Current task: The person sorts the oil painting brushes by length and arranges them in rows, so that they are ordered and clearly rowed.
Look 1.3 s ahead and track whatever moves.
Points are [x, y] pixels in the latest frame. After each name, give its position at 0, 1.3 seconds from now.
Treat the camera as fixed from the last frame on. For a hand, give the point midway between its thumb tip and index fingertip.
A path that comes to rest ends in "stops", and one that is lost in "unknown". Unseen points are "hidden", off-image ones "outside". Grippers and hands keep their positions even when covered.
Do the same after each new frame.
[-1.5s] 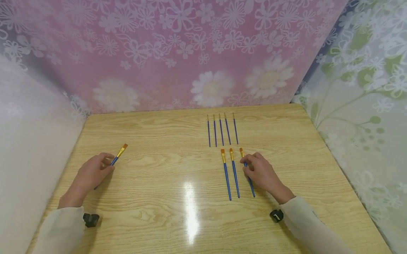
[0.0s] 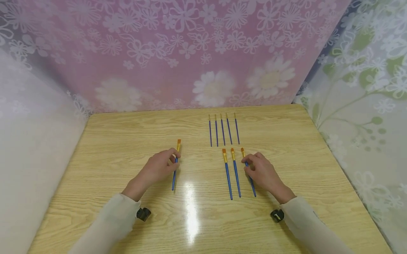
blue-handled flat paintbrush with orange bristles: [176, 165] [218, 172]
left hand: [184, 161] [225, 168]

